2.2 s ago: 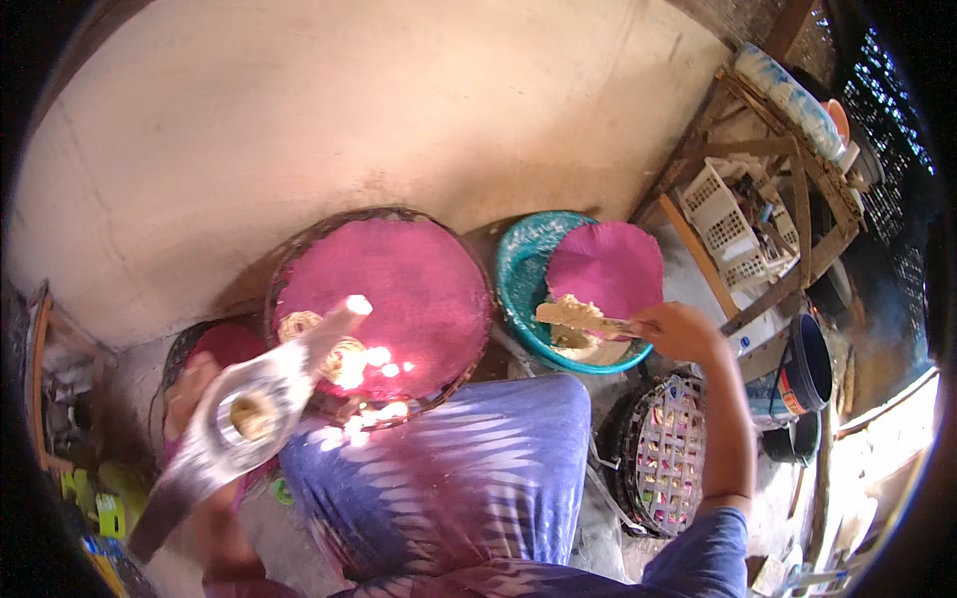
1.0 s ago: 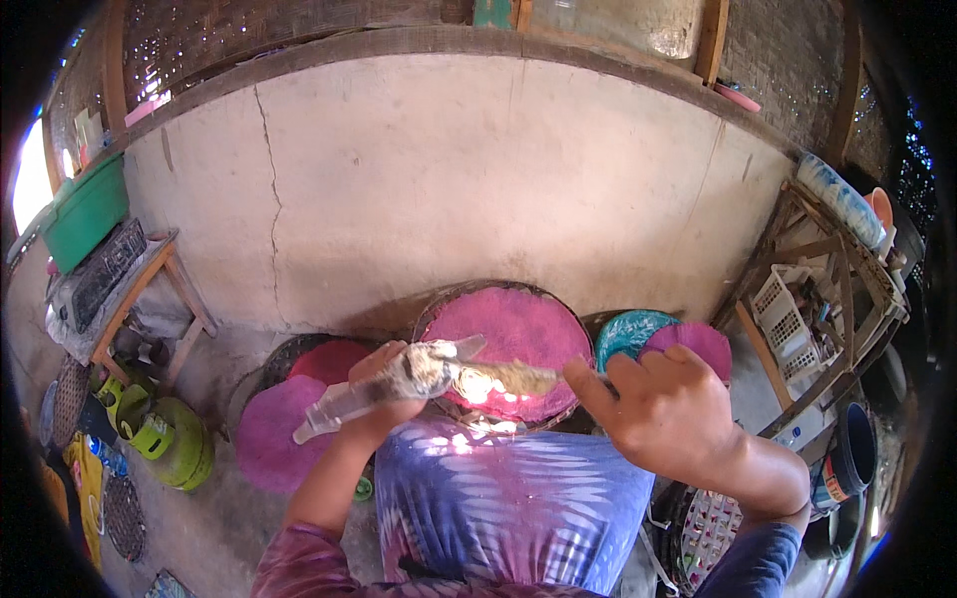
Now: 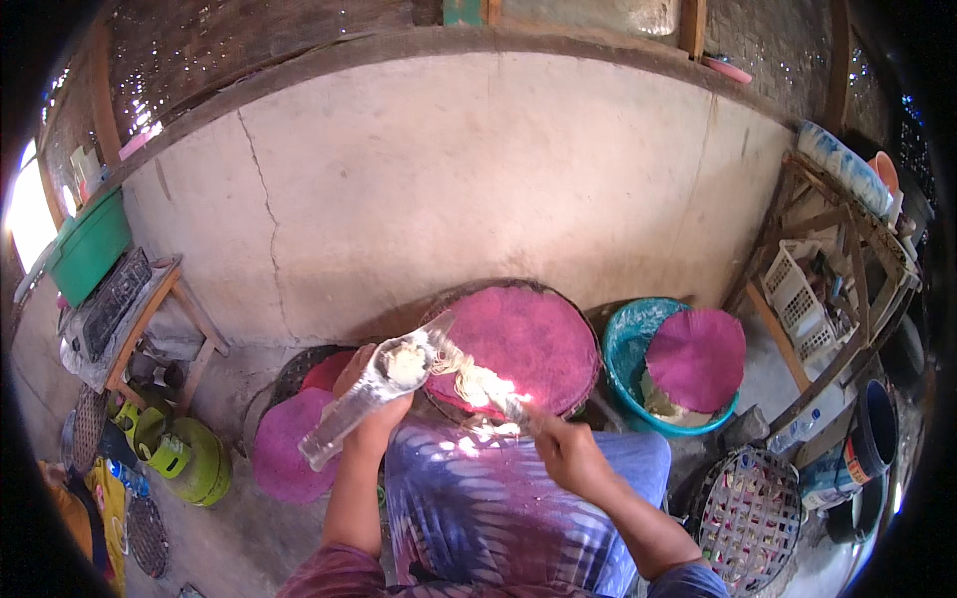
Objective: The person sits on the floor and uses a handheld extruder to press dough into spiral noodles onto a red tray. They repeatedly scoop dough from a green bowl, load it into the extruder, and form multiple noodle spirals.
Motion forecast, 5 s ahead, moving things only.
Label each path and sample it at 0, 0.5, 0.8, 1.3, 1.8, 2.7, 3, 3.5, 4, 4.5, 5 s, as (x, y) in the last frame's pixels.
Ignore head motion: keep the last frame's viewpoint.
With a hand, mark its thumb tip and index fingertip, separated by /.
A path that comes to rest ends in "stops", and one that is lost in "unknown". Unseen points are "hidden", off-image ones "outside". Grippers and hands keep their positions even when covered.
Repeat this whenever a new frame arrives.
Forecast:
dark-handled extruder barrel with brass tube: (392, 371) (358, 384) (278, 417) (319, 424) (373, 442) (478, 464) (508, 479) (536, 423) (549, 353) (539, 342) (556, 351)
pale wooden extruder plunger: (334, 445) (362, 455) (378, 460) (425, 483) (472, 470) (591, 425) (535, 437) (613, 384) (571, 323) (564, 313) (579, 326)
dough-covered spatula: (493, 389) (638, 341) (664, 397) (687, 419) stops
left hand: (418, 370)/(404, 351) (377, 383)/(352, 360) (304, 422)/(299, 404) (357, 441)/(349, 429) (343, 432)/(334, 425) (510, 472)/(514, 439) (523, 515)/(541, 486) (448, 264)/(528, 265) (467, 276)/(500, 261) (448, 254)/(480, 244) (482, 264)/(514, 262)
right hand: (527, 437)/(515, 406) (656, 398)/(654, 383) (666, 411)/(668, 405) (532, 496)/(545, 475) (479, 451)/(491, 421) (596, 445)/(596, 398) (547, 489)/(556, 412) (659, 399)/(568, 469) (604, 332)/(594, 372) (605, 332)/(593, 361) (617, 347)/(598, 384)

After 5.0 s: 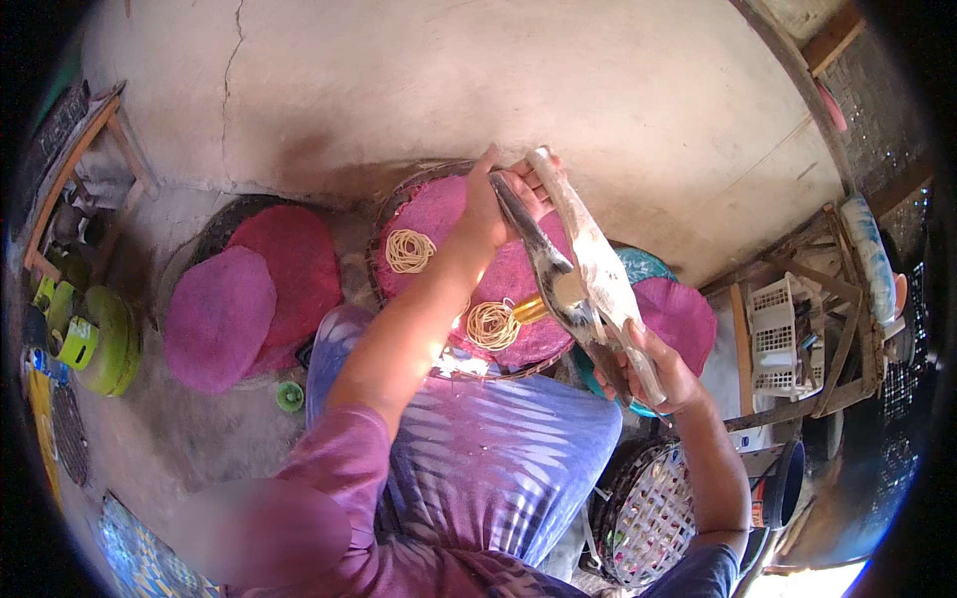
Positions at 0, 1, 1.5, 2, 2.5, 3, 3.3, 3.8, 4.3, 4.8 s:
dark-handled extruder barrel with brass tube: (562, 292) (593, 339) (601, 352) (601, 356) (607, 352) (627, 350) (619, 357) (517, 327) (448, 285) (469, 299)
pale wooden extruder plunger: (601, 272) (634, 365) (641, 378) (640, 381) (648, 380) (661, 379) (658, 383) (594, 296) (482, 252) (499, 267)
left hand: (500, 146)/(541, 160) (471, 304)/(484, 295) (492, 293)/(496, 285) (475, 285)/(499, 272) (486, 390)/(492, 398) (371, 330)/(380, 339) (368, 224)/(355, 199) (426, 85)/(532, 118) (337, 132)/(372, 137) (351, 134)/(388, 143)
right hand: (642, 320)/(596, 347) (626, 423)/(583, 373) (633, 426)/(589, 381) (634, 428)/(588, 381) (642, 423)/(592, 380) (651, 417)/(603, 377) (649, 425)/(593, 386) (638, 335)/(549, 372) (553, 315)/(519, 275) (561, 314)/(540, 335)

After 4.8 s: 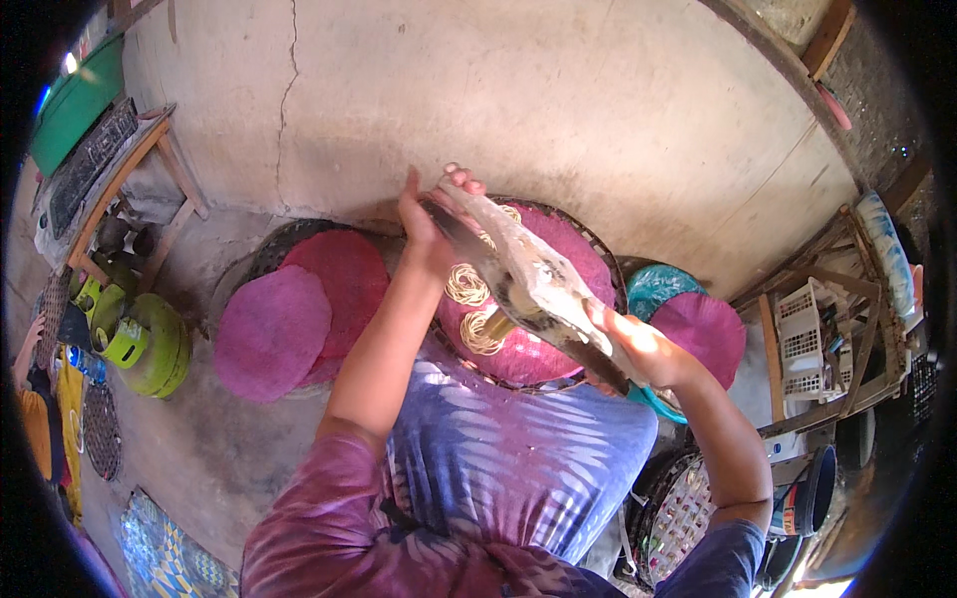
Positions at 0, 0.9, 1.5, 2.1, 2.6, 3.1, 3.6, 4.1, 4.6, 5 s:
dark-handled extruder barrel with brass tube: (520, 306) (529, 296) (563, 305) (556, 319) (564, 325) (572, 317) (608, 313) (605, 325) (612, 307) (613, 322)
pale wooden extruder plunger: (546, 278) (565, 288) (612, 300) (584, 297) (591, 310) (603, 314) (640, 314) (628, 311) (631, 294) (633, 309)
left hand: (412, 165)/(446, 173) (505, 282)/(502, 267) (441, 176)/(491, 170) (459, 180)/(487, 197) (467, 190)/(497, 211) (530, 312)/(537, 314) (528, 333)/(533, 307) (528, 197)/(562, 212) (524, 181)/(551, 195) (539, 192)/(578, 206)
right hand: (600, 317)/(582, 339) (594, 341)/(577, 350) (648, 351)/(605, 368) (624, 337)/(609, 367) (635, 345)/(622, 384) (641, 356)/(616, 383) (666, 358)/(636, 378) (658, 326)/(637, 376) (667, 308)/(656, 356) (670, 331)/(653, 372)

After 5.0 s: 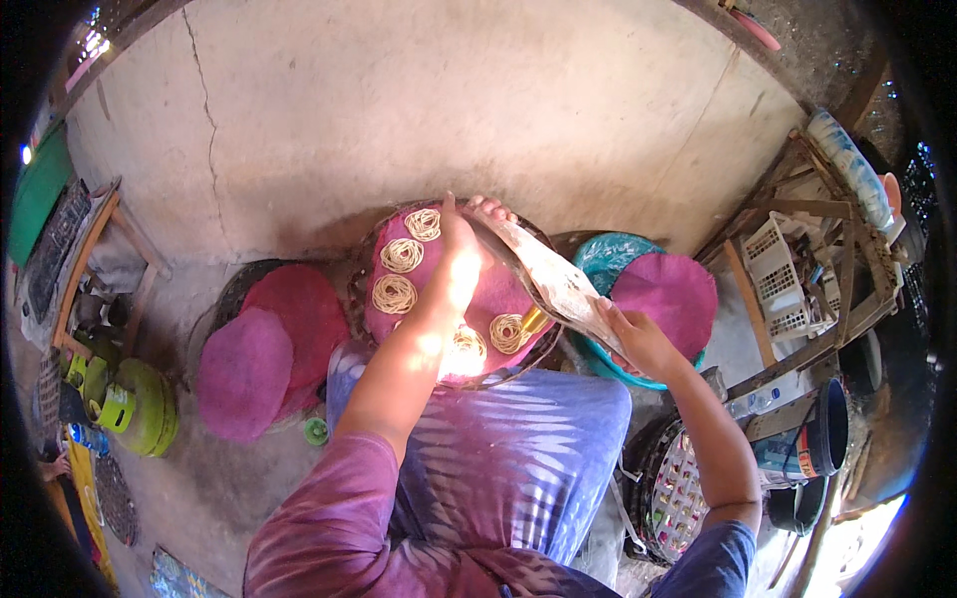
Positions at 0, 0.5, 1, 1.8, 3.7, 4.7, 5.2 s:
dark-handled extruder barrel with brass tube: (544, 302) (554, 299) (577, 291) (471, 482) (229, 376) (237, 342) (223, 339)
pale wooden extruder plunger: (562, 284) (582, 282) (605, 287) (444, 460) (330, 405) (331, 395) (322, 398)
dough-covered spatula: hidden hidden hidden (649, 373) (649, 373) (649, 373) (626, 367)
left hand: (447, 189)/(484, 193) (523, 279)/(535, 296) (475, 269)/(506, 266) (470, 503)/(484, 491) (247, 389)/(234, 361) (249, 337)/(260, 342) (233, 342)/(242, 335)
right hand: (606, 299)/(602, 344) (619, 310)/(607, 350) (638, 317)/(614, 349) (508, 406)/(512, 409) (531, 362)/(537, 359) (538, 462)/(535, 452) (641, 373)/(644, 370)

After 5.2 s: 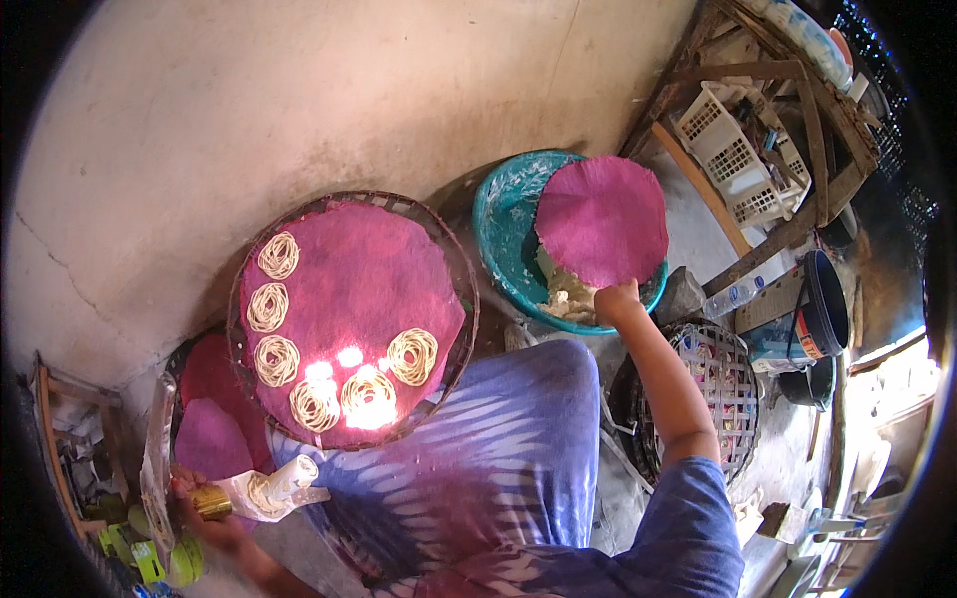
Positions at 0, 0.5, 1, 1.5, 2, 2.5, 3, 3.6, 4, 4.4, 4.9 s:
dark-handled extruder barrel with brass tube: (165, 486) (162, 478) (165, 460) (298, 402) (223, 435) (212, 444) (187, 435) (218, 458) (343, 492) (353, 496) (320, 301)
pale wooden extruder plunger: (272, 490) (268, 485) (268, 476) (186, 444) (188, 516) (205, 542) (209, 533) (426, 508) (408, 495) (401, 456) (324, 254)
dough-covered spatula: (580, 306) (586, 303) (580, 291) (473, 368) (299, 460) (315, 443) (384, 326) (597, 319) stops
left hand: (172, 485)/(176, 470) (163, 475)/(160, 454) (170, 452)/(169, 446) (297, 395)/(264, 379) (254, 425)/(225, 413) (240, 436)/(214, 419) (206, 430)/(182, 415) (245, 455)/(236, 431) (401, 509)/(390, 463) (398, 537)/(381, 466) (185, 233)/(208, 223)
right hand: (600, 309)/(603, 302) (621, 287)/(622, 288) (617, 295)/(616, 293) (555, 407)/(544, 410) (430, 550)/(354, 516) (391, 497)/(345, 472) (487, 402)/(466, 381) (456, 455)/(392, 506) (440, 562)/(414, 441) (469, 505)/(438, 483) (383, 245)/(394, 284)

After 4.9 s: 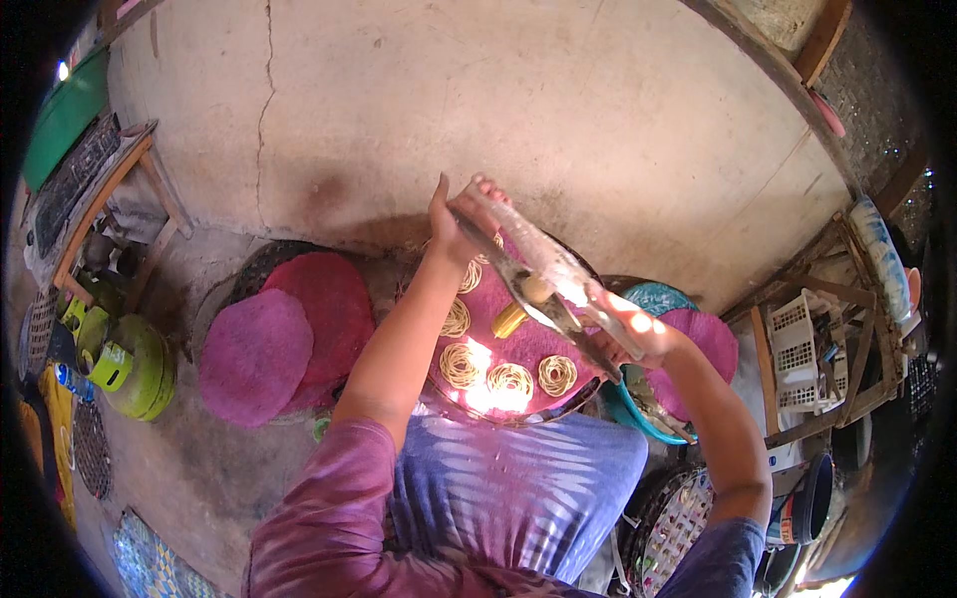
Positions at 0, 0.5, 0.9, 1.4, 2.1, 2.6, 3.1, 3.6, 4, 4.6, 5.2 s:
dark-handled extruder barrel with brass tube: (529, 296) (531, 295) (540, 304) (551, 303) (647, 401) (641, 418) (640, 373) (601, 308) (606, 307) (622, 322) (623, 317)
pale wooden extruder plunger: (556, 269) (549, 266) (561, 278) (579, 285) (683, 413) (671, 432) (675, 356) (619, 287) (625, 291) (647, 312) (648, 303)
left hand: (444, 171)/(476, 182) (430, 162)/(453, 175) (445, 166)/(469, 183) (515, 281)/(519, 298) (494, 334)/(505, 328) (491, 324)/(514, 315) (625, 185)/(669, 220) (529, 181)/(552, 198) (544, 177)/(559, 192) (602, 298)/(595, 309) (558, 192)/(592, 195)
right hand: (607, 289)/(574, 318) (590, 311)/(569, 320) (601, 317)/(587, 346) (610, 329)/(594, 351) (680, 453)/(626, 439) (661, 469)/(616, 452) (699, 399)/(646, 416) (657, 307)/(643, 364) (660, 311)/(647, 362) (675, 342)/(653, 372) (681, 333)/(652, 364)

